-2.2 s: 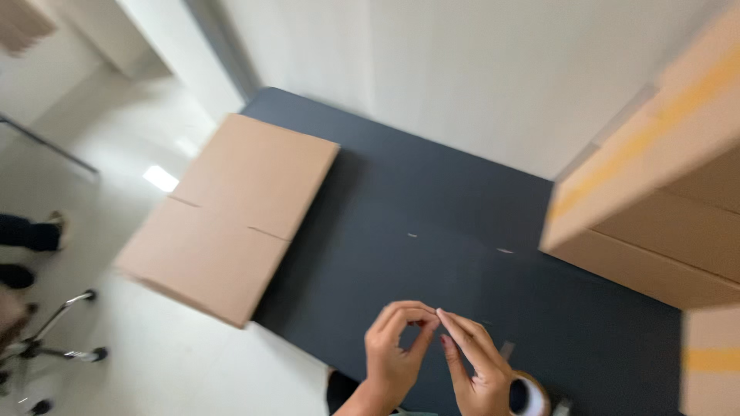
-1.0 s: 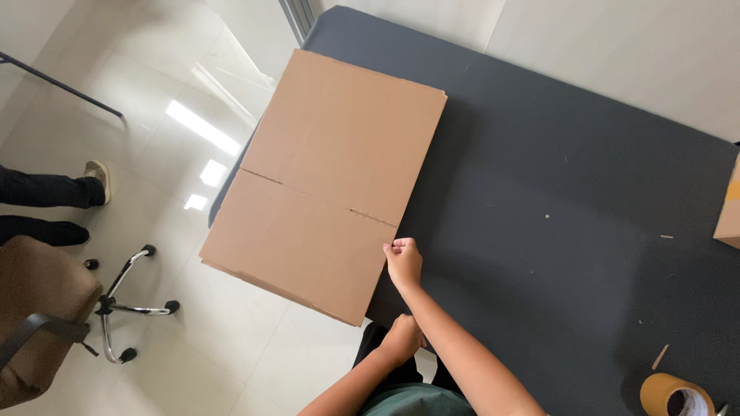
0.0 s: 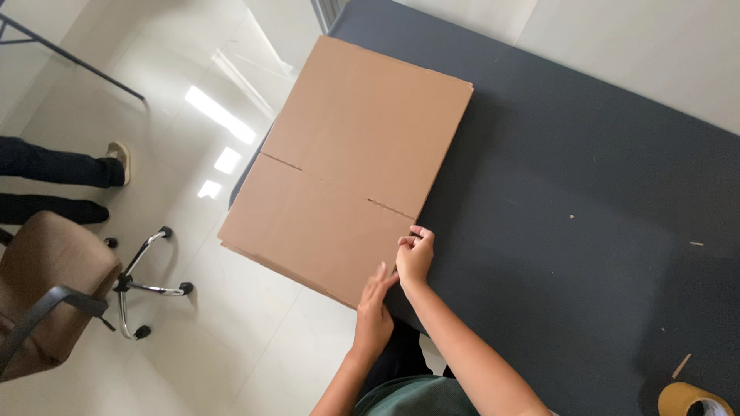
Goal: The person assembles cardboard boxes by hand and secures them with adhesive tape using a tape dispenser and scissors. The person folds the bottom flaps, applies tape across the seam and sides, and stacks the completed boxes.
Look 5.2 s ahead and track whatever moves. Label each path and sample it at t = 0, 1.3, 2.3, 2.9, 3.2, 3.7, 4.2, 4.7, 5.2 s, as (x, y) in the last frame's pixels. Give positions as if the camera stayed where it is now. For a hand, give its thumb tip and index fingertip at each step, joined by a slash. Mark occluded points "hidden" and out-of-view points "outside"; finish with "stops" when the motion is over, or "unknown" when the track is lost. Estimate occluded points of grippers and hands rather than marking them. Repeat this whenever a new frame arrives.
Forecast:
brown cardboard box: (348, 173) (401, 154) (620, 300) (657, 314) (608, 302) (610, 308) (607, 315) (638, 312) (618, 305)
left hand: (373, 310)/(398, 276) (380, 297)/(384, 267) (614, 324)/(655, 273) outside (689, 402)/(719, 314) (693, 357)/(690, 283) (551, 316)/(641, 335) outside/(689, 365) (681, 387)/(738, 359)
right hand: (410, 247)/(413, 231) (410, 235)/(431, 259) outside outside outside outside outside outside outside

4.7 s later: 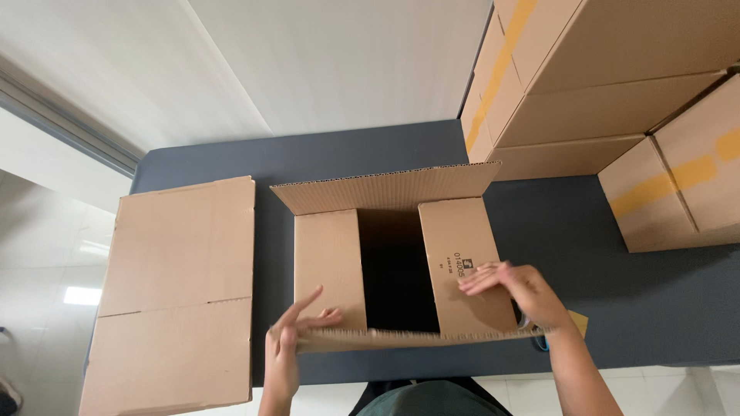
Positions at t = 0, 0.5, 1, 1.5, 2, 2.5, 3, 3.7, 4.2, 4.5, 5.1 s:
roll of tan packing tape: (524, 319) (524, 319) (524, 319) (524, 319) (524, 319) (524, 319) (524, 319) (523, 303) (483, 263) (437, 249) (412, 238)
left hand: (291, 325)/(326, 294) (354, 308)/(355, 273) (434, 320)/(414, 280) (435, 323)/(410, 286) (437, 325)/(407, 281) (425, 317)/(399, 274) (418, 301)/(399, 263) (413, 300)/(399, 265) (405, 295)/(417, 264) (405, 292)/(406, 269) (404, 293)/(394, 271)
right hand: (502, 268)/(468, 295) (469, 279)/(462, 250) (400, 224)/(397, 173) (413, 280)/(394, 262) (411, 278)/(395, 255) (414, 283)/(396, 260) (546, 302)/(543, 293) (526, 305)/(527, 307) (533, 268)/(506, 242) (461, 301)/(464, 263) (424, 249)/(408, 217)

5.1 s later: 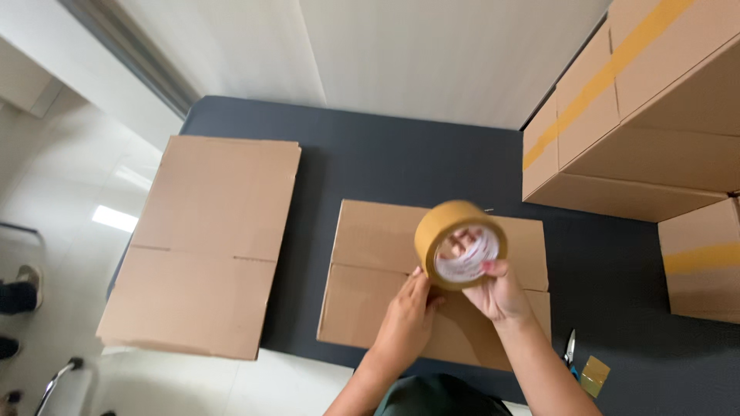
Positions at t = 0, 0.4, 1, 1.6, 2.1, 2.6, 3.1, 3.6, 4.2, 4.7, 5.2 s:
roll of tan packing tape: (460, 245) (456, 259) (435, 263) (428, 274) (408, 274) (409, 273) (406, 272) (406, 278) (429, 269) stops
left hand: (439, 299)/(434, 274) (406, 276)/(408, 248) (380, 250)/(395, 248) (385, 263)/(385, 255) (309, 262)/(307, 248) (287, 257)/(281, 253) (303, 260)/(295, 256) (331, 286)/(327, 280) (311, 278)/(316, 246) (332, 284)/(306, 238) (332, 240)/(337, 249)
right hand: (476, 261)/(464, 224) (455, 235)/(455, 238) (435, 242)/(436, 243) (423, 248)/(429, 250) (413, 271)/(419, 250) (427, 278)/(411, 249) (425, 275)/(405, 246) (422, 276)/(404, 250) (433, 279)/(422, 243) (426, 262)/(435, 244) (423, 263)/(433, 247)

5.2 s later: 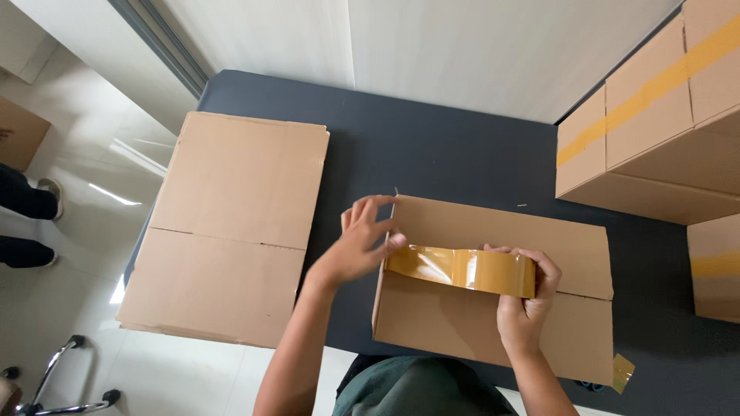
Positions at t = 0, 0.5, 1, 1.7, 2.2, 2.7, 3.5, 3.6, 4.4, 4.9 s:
roll of tan packing tape: (502, 274) (476, 275) (469, 274) (467, 277) (466, 278) (466, 279) (466, 276) (467, 275) (465, 275) (544, 270)
left hand: (405, 242)/(401, 249) (364, 238)/(364, 247) (355, 251)/(360, 223) (345, 249)/(347, 252) (332, 242)/(337, 252) (361, 256)/(366, 263) (361, 259)/(368, 258) (369, 263)/(367, 252) (371, 276)/(364, 243) (424, 295)/(441, 237)
right hand: (503, 269)/(522, 255) (488, 273)/(491, 253) (481, 271)/(481, 250) (480, 273)/(479, 252) (479, 276)/(480, 253) (483, 276)/(479, 254) (481, 275)/(479, 252) (482, 273)/(478, 252) (482, 275)/(475, 250) (561, 275)/(552, 237)

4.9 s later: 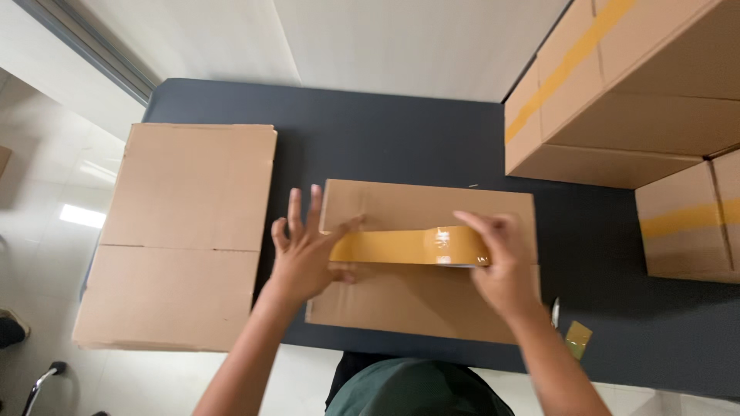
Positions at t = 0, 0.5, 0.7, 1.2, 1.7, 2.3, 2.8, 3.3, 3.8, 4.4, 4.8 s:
brown cardboard box: (425, 261) (433, 261) (433, 262) (423, 262) (442, 267) (449, 236) (427, 198) stops
roll of tan packing tape: (460, 247) (580, 270) (576, 268) (526, 272) (527, 276) (518, 342) (442, 317) (453, 314) stops
blue-handled scissors: (555, 314) (555, 314) (555, 314) (555, 314) (555, 314) (555, 314) (555, 314) (555, 314) (555, 314) (559, 327) (558, 294)
left hand: (352, 284)/(364, 224) (353, 284)/(372, 221) (354, 282)/(373, 220) (354, 283)/(367, 220) (574, 299)/(522, 241) (532, 339)/(580, 315) (471, 327)/(490, 325) (489, 340)/(474, 357) (533, 351)/(536, 354) (549, 359)/(551, 360) (474, 357)/(478, 378)
right hand: (477, 250)/(459, 214) (618, 276)/(605, 241) (618, 273)/(599, 243) (563, 277)/(552, 248) (567, 290)/(552, 254) (526, 359)/(541, 333) (473, 338)/(463, 320) (523, 349)/(512, 336) (513, 337)/(509, 340) (546, 343)/(564, 340) (557, 311)/(554, 295)

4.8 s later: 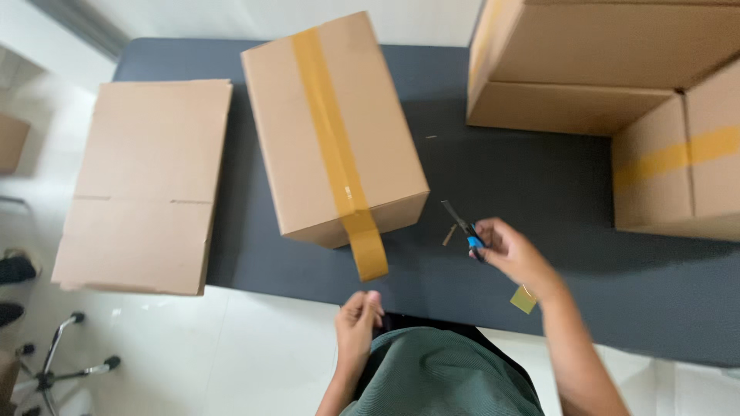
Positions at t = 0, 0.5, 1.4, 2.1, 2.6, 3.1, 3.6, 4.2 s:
roll of tan packing tape: (370, 258) (375, 259) (379, 290) (377, 296) (376, 301) (445, 261) (460, 267) (459, 267)
blue-handled scissors: (468, 232) (343, 208) (416, 245) (400, 250) (403, 249) (488, 269) (503, 283) (501, 279)
left hand: (376, 293)/(378, 313) (375, 270)/(376, 258) (372, 275)/(368, 256) (372, 281)/(365, 259) (378, 282)/(374, 265) (454, 268)/(453, 250) (480, 286)/(485, 263) (446, 295)/(434, 290)
right hand: (477, 253)/(475, 236) (368, 223)/(361, 188) (437, 255)/(433, 236) (407, 261)/(411, 251) (417, 261)/(421, 255) (482, 283)/(496, 284) (502, 302)/(509, 299) (483, 269)/(480, 264)

